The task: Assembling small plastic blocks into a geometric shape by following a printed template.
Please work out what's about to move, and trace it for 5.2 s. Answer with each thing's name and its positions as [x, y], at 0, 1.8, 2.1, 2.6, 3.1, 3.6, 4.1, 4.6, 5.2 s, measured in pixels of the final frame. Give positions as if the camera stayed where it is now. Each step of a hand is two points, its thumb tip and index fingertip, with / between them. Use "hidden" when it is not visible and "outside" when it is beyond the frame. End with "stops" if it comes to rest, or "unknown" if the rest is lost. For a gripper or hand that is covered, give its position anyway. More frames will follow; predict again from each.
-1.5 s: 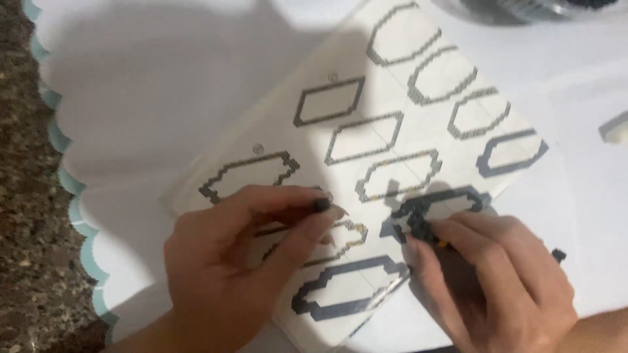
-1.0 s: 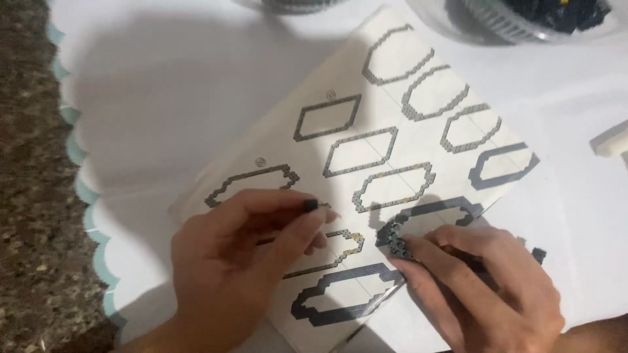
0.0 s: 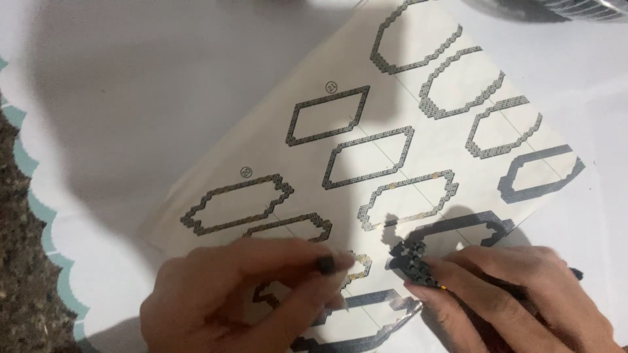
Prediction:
black and yellow block assembly: [416, 269] [425, 305] [403, 319] [397, 335] [401, 332] [397, 336] [393, 335] [402, 337] [399, 341]
small black block: [326, 265] [349, 303] [341, 299] [350, 311] [356, 324] [353, 329] [352, 333] [351, 334] [348, 341]
left hand: [332, 288]/[326, 244] [423, 312]/[423, 268] [430, 324]/[430, 277] [415, 315]/[411, 271] [402, 304]/[401, 263] [388, 313]/[387, 268] [384, 312]/[383, 269] [394, 303]/[389, 258] [399, 303]/[391, 252]
right hand: [415, 287]/[425, 266] [401, 310]/[397, 272] [378, 314]/[375, 270] [384, 333]/[380, 287] [377, 347]/[373, 299] outside/[356, 305] outside/[352, 313] outside/[344, 316] outside/[349, 316]

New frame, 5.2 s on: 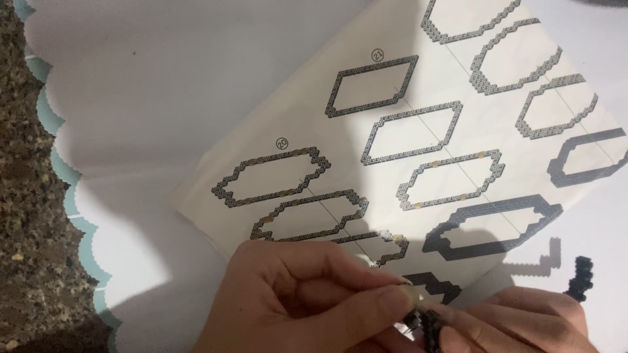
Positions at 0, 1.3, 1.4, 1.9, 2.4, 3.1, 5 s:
black and yellow block assembly: [431, 329] [421, 327] [419, 325] [417, 321] [417, 327] [411, 326] [422, 328]
small black block: [412, 319] [404, 314] [401, 313] [405, 307] [399, 287] stops
left hand: [475, 279]/[458, 229] [448, 277]/[434, 227] [479, 257]/[457, 207] [494, 258]/[469, 201] [444, 288]/[429, 233] [493, 270]/[467, 210] [454, 273]/[431, 211]
right hand: outside/[377, 303] [403, 338]/[387, 287] outside/[376, 303] [396, 333]/[379, 280] outside/[361, 302] outside/[373, 309] [473, 351]/[442, 298]

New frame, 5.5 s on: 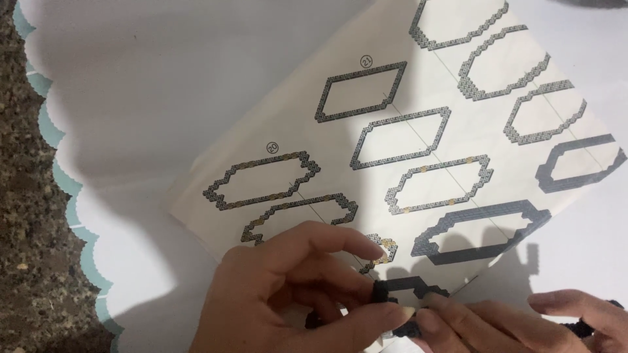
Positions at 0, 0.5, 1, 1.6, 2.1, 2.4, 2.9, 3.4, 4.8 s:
black and yellow block assembly: [410, 329] [487, 264] [506, 311] [434, 327] [421, 307] [453, 311] [468, 307] [520, 270] [495, 278]
left hand: [395, 308]/[381, 261] [401, 304]/[374, 233] [422, 323]/[365, 159] [414, 335]/[358, 160] [409, 351]/[356, 169] [405, 336]/[351, 164] [406, 344]/[353, 165] outside/[371, 249] [417, 339]/[419, 256]
right hand: [462, 332]/[421, 303] [491, 293]/[495, 259] [525, 324]/[519, 304] [422, 322]/[434, 309] [400, 306]/[426, 279] [408, 330]/[464, 275] [479, 313]/[493, 284] [548, 286]/[551, 263] [510, 305]/[530, 269]

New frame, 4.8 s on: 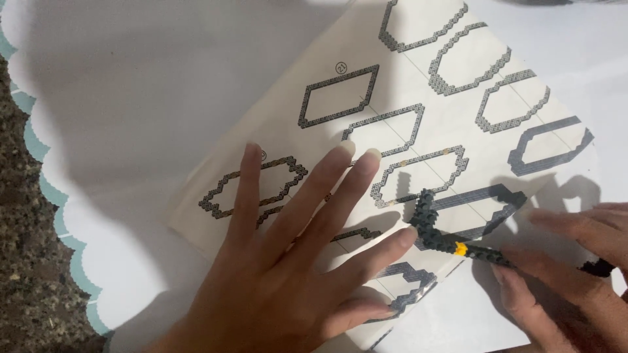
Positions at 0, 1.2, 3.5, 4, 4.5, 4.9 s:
black and yellow block assembly: [479, 253] [482, 267] [507, 263] [461, 255] [484, 282] [440, 321]
left hand: [408, 312]/[404, 238] [409, 316]/[393, 230] [363, 334]/[364, 334] [387, 321]/[389, 295] unknown
right hand: [497, 277]/[511, 242] [490, 290]/[503, 251] unknown

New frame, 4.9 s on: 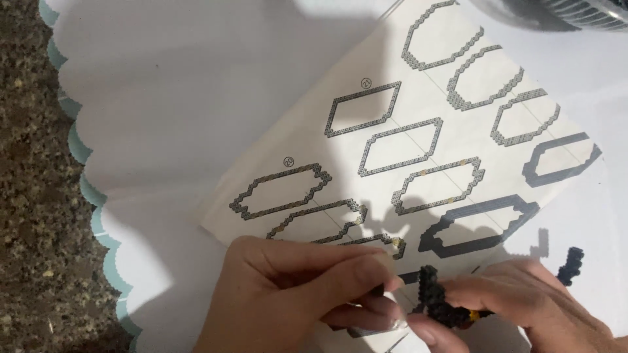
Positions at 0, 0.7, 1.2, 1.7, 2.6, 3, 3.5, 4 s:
black and yellow block assembly: [449, 312] [409, 296] [408, 298] [431, 313] [423, 324] [427, 322] [420, 316] [417, 308]
right hand: [448, 283]/[468, 276] [444, 272]/[455, 264] [457, 257]/[464, 247] [469, 271]/[472, 256] [467, 315]/[465, 296] [466, 322]/[463, 302] [458, 315]/[453, 292] [447, 312]/[439, 288]

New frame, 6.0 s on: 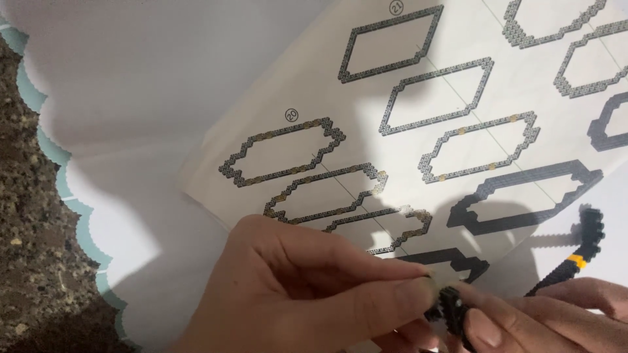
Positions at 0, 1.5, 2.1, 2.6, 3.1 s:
black and yellow block assembly: [453, 312] [450, 312] [444, 305] [432, 291] [428, 294]
small black block: [434, 312] [432, 311] [426, 305] [416, 299] [420, 305]
left hand: [424, 285]/[438, 261] [437, 270]/[453, 249] [478, 240]/[491, 220] [406, 279]/[424, 263] [411, 283]/[427, 265]
right hand: [468, 324]/[451, 288] [452, 341]/[437, 295] [450, 348]/[432, 300] [446, 342]/[435, 289] [451, 344]/[437, 285]

